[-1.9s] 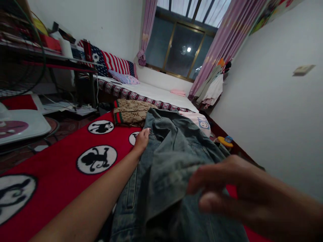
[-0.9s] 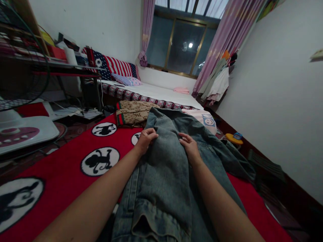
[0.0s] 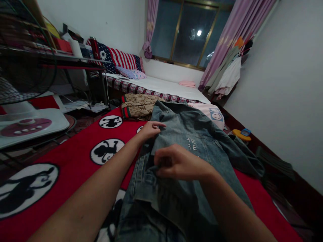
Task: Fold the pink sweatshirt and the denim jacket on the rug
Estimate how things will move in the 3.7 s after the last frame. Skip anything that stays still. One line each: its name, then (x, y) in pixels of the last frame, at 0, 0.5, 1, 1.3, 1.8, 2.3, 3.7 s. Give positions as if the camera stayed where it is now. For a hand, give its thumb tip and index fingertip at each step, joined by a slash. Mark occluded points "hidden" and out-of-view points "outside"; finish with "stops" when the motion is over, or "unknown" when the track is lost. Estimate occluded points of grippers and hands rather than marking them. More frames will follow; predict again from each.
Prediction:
blue denim jacket: (183, 151) (189, 154) (187, 150) (182, 147) (178, 141) (184, 153) (187, 154)
left hand: (158, 133)/(166, 127) (172, 131)/(172, 124) (173, 135)/(171, 126) (163, 127)/(164, 121) (157, 125)/(161, 120) (152, 125)/(156, 118) (153, 124)/(153, 122)
right hand: (159, 176)/(159, 171) (142, 218)/(138, 195) (161, 130)/(160, 131) (167, 107)/(163, 105) (160, 98)/(161, 98) (166, 130)/(159, 124) (150, 185)/(143, 157)

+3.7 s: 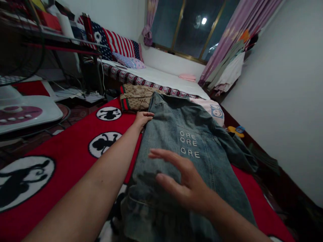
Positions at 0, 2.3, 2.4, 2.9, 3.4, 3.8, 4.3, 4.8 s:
blue denim jacket: (187, 149) (185, 159) (180, 158) (179, 160) (172, 151) (165, 146) (168, 146) (168, 146)
left hand: (154, 118)/(154, 116) (142, 87)/(135, 75) (157, 90)/(154, 83) (171, 128)/(173, 124) (142, 90)/(141, 88) (161, 99)/(165, 92) (176, 134)/(176, 124) (177, 134)/(177, 125)
right hand: (155, 182)/(148, 153) (218, 140)/(212, 129) (221, 159)/(217, 147) (230, 198)/(224, 183) (209, 201)/(196, 173) (163, 163)/(163, 145) (182, 129)/(178, 129) (182, 108)/(180, 107)

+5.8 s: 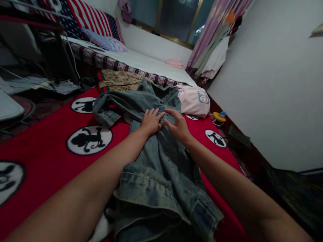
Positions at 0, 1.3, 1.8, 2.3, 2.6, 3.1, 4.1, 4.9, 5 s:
blue denim jacket: (157, 148) (152, 138) (167, 140) (164, 138) (164, 140) (164, 143) (159, 141) (159, 136) (159, 137)
left hand: (163, 122)/(164, 112) (98, 80)/(102, 78) (158, 151)/(165, 149) (154, 114)/(156, 109) (156, 138)/(166, 130) (151, 130)/(154, 127) (168, 137)/(170, 125) (170, 141)/(174, 122) (169, 142)/(173, 126)
right hand: (165, 119)/(163, 110) (161, 119)/(158, 117) unknown

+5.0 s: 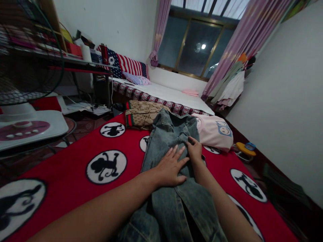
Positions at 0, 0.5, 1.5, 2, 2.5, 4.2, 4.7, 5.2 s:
blue denim jacket: (173, 171) (172, 169) (176, 187) (175, 180) (175, 198) (177, 185) (173, 172) (171, 164)
left hand: (185, 181)/(190, 161) (188, 183)/(187, 150) (187, 178)/(187, 155) (185, 172)/(185, 152) (188, 180)/(188, 156) (147, 222)/(167, 207) unknown
right hand: (189, 140)/(189, 134) (188, 135)/(183, 131) (192, 195)/(181, 185) unknown

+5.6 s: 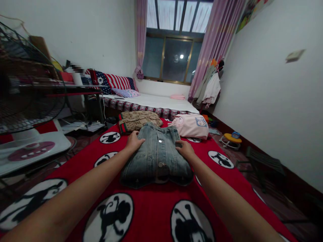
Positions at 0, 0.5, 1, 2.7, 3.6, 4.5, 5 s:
blue denim jacket: (158, 155) (157, 159) (158, 157) (171, 147) (164, 154) stops
left hand: (143, 139)/(138, 132) (159, 134)/(155, 131) (148, 134)/(139, 129) (146, 145)/(147, 144) (158, 152)/(159, 150) (159, 153)/(162, 153) (161, 170)/(156, 175)
right hand: (177, 149)/(176, 143) (167, 136)/(170, 133) (173, 139)/(180, 137) (193, 149)/(190, 144) (182, 159)/(179, 158) (190, 158)/(187, 157) (186, 170)/(187, 174)

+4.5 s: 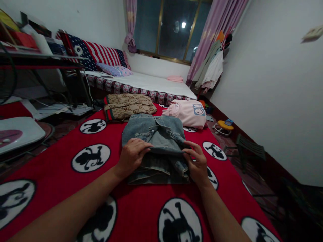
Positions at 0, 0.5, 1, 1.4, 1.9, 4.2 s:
blue denim jacket: (157, 145) (156, 147) (155, 149) (156, 151) (156, 152) (188, 98)
left hand: (150, 148)/(153, 148) (151, 169)/(145, 174) (166, 144)/(166, 131) (167, 144)/(165, 131) (166, 144)/(165, 132) (130, 127)/(134, 127)
right hand: (184, 153)/(181, 152) (180, 168)/(180, 171) (174, 172)/(177, 176) (164, 122)/(161, 118) (165, 129)/(162, 123) (194, 91)/(205, 84)

